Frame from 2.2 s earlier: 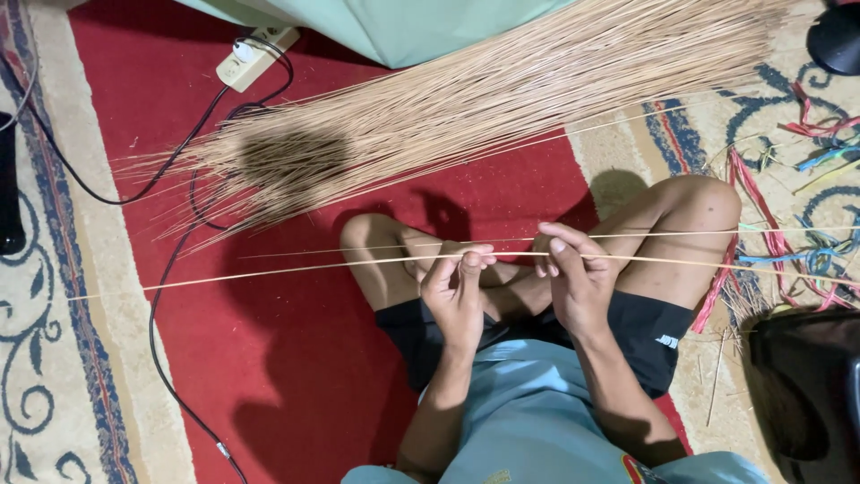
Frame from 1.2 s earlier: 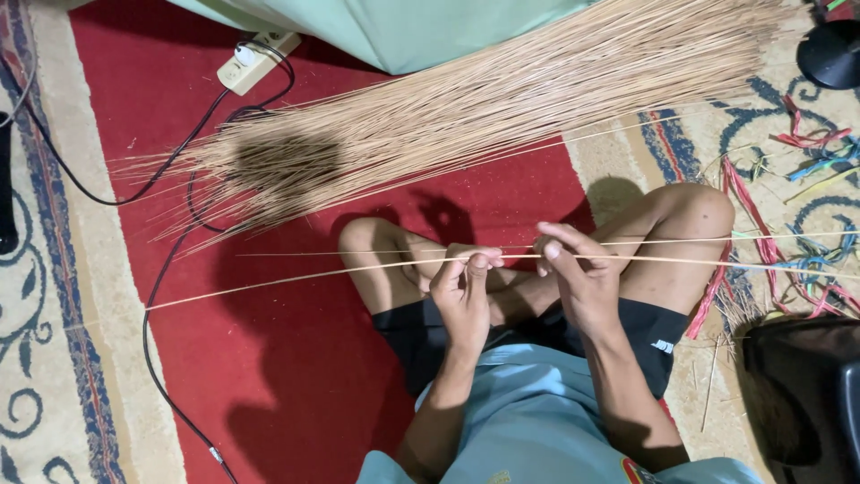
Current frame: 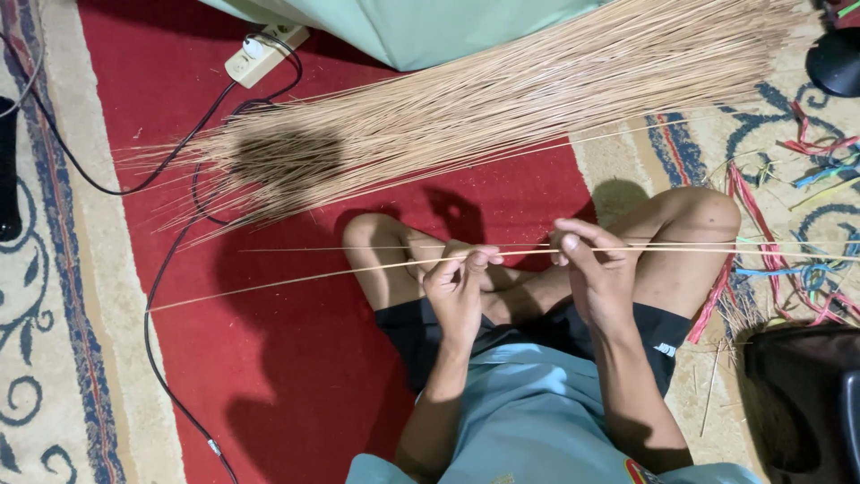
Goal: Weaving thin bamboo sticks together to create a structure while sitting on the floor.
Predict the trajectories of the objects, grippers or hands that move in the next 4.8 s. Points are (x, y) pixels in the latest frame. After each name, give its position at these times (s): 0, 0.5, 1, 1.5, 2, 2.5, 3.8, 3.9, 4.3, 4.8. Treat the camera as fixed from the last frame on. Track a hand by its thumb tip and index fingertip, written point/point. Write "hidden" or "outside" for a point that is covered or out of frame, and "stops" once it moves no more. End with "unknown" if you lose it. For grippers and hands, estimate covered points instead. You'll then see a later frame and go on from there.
thin bamboo stick: (521, 253) (520, 251) (521, 254) (520, 254) (515, 256) (506, 263) (510, 255) (510, 252) (512, 249) (523, 246)
left hand: (486, 248)/(496, 251) (480, 252)/(491, 253) (487, 246)/(499, 245) (475, 256)/(488, 253) (463, 259)/(478, 259) (477, 259)/(488, 269) (473, 256)/(494, 256) (467, 254)/(489, 253) (466, 250)/(489, 252) (487, 257)/(507, 253)
right hand: (561, 240)/(558, 220) (575, 232)/(568, 213) (580, 231)/(576, 212) (575, 231)/(570, 218) (545, 252)/(547, 247) (517, 265)/(519, 263) (530, 256)/(524, 248) (520, 268)/(520, 247) (537, 240)/(523, 249) (552, 230)/(534, 252)

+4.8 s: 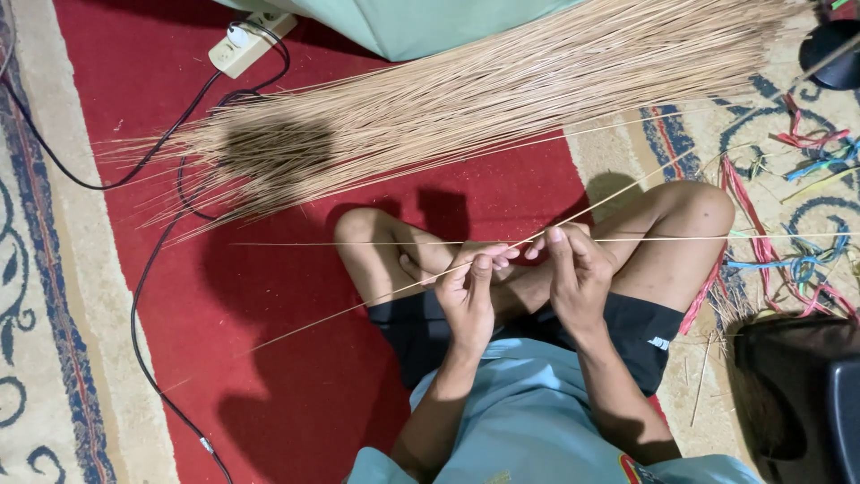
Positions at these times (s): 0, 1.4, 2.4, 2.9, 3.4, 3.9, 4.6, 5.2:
left hand: (485, 253)/(505, 249) (476, 252)/(492, 250) (496, 254)/(517, 250) (485, 261)/(515, 249) (504, 259)/(507, 245) (482, 254)/(500, 254) (471, 247)/(490, 247) (490, 252)/(512, 251)
right hand: (551, 226)/(532, 248) (559, 239)/(555, 227) (556, 237)/(551, 221) (549, 242)/(542, 231) (541, 243)/(535, 233) (543, 243)/(540, 217) (572, 237)/(570, 210) (572, 242)/(568, 223)

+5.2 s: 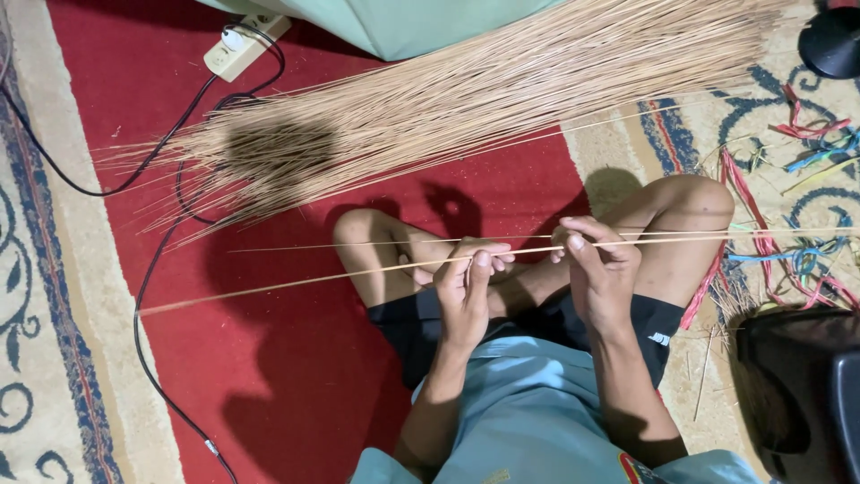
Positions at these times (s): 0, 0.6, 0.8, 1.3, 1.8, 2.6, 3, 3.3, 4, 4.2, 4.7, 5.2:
left hand: (484, 250)/(507, 249) (465, 250)/(493, 250) (478, 246)/(505, 247) (465, 249)/(490, 255) (481, 251)/(501, 252) (478, 255)/(497, 254) (507, 257)/(517, 256) (492, 252)/(503, 252) (486, 248)/(497, 249) (474, 246)/(490, 246) (494, 249)/(503, 250) (483, 250)/(496, 249)
right hand: (567, 238)/(563, 220) (564, 233)/(567, 208) (561, 235)/(559, 214) (544, 254)/(543, 229) (550, 252)/(545, 247) (548, 255)/(539, 254) (534, 262)/(530, 258) (539, 265)/(539, 253) (560, 246)/(556, 232) (564, 241)/(559, 229) (561, 247)/(557, 239) (548, 258)/(544, 246)

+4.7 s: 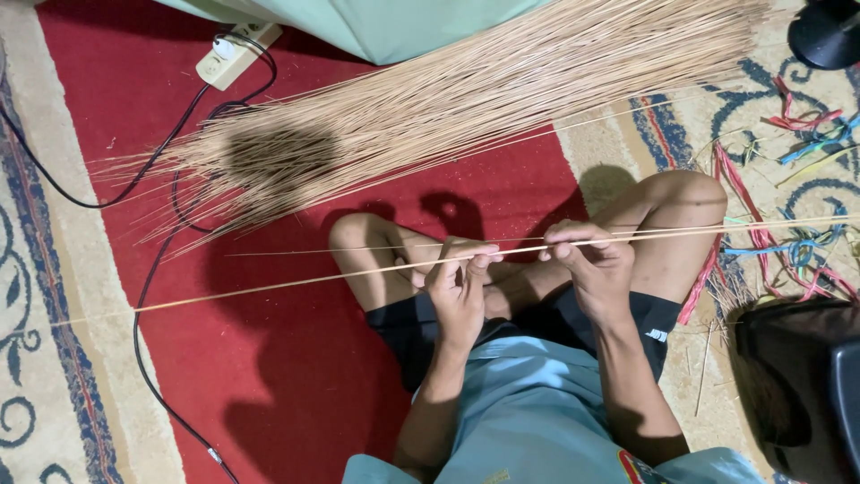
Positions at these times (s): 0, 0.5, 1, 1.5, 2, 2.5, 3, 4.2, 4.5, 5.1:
right hand: (554, 246)/(550, 238) (541, 257)/(536, 245) (547, 248)/(534, 248) (536, 259)/(533, 234) (554, 244)/(543, 244) (540, 253)/(536, 248) (525, 260)/(524, 255) (521, 258)/(523, 252) (523, 263)/(525, 247) (526, 254)/(523, 240)

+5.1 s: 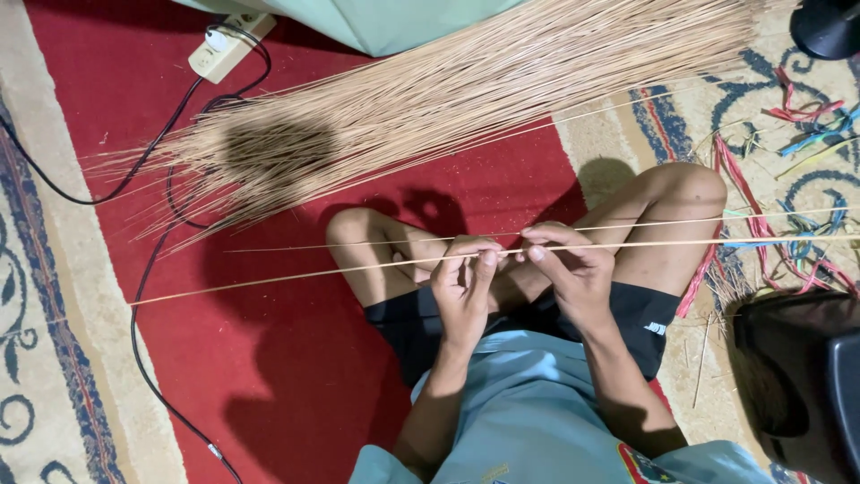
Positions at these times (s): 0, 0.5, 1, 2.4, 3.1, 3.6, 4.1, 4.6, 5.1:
left hand: (492, 250)/(499, 249) (489, 244)/(492, 243) (488, 246)/(491, 245) (485, 252)/(501, 249) (472, 249)/(494, 249) (477, 251)/(498, 247) (474, 253)/(500, 252) (482, 255)/(506, 259) (475, 257)/(499, 256)
right hand: (527, 249)/(524, 235) (566, 235)/(568, 213) (550, 241)/(544, 238) (542, 246)/(530, 242) (531, 238)/(521, 253) (521, 253)/(513, 247) (525, 250)/(520, 261) (522, 250)/(518, 256) (531, 253)/(524, 252)

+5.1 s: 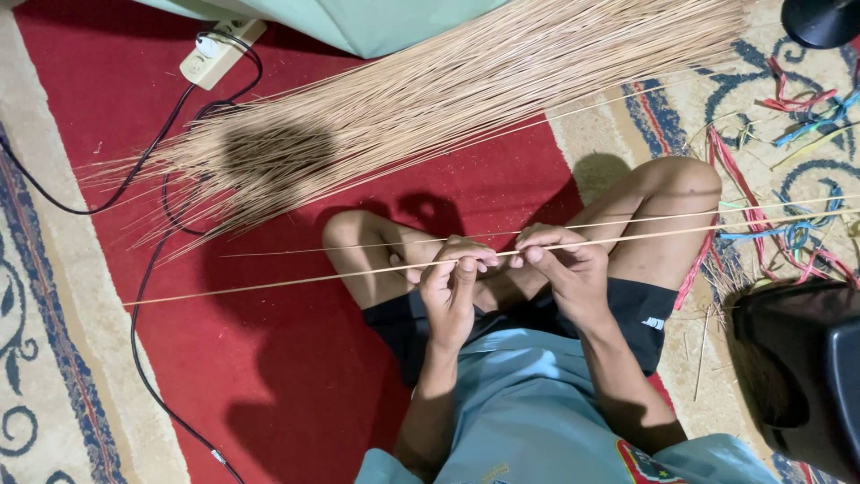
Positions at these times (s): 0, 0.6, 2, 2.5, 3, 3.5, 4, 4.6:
left hand: (468, 257)/(492, 255) (485, 248)/(501, 248) (473, 240)/(488, 241) (468, 243)/(483, 244) (470, 249)/(485, 247) (499, 252)/(513, 255) (482, 252)/(495, 255) (487, 249)/(501, 248)
right hand: (525, 251)/(518, 250) (542, 238)/(533, 232) (548, 232)/(549, 211) (528, 256)/(528, 239) (529, 249)/(527, 242) (532, 241)/(531, 250) (517, 255)/(524, 255) (527, 248)/(522, 247)

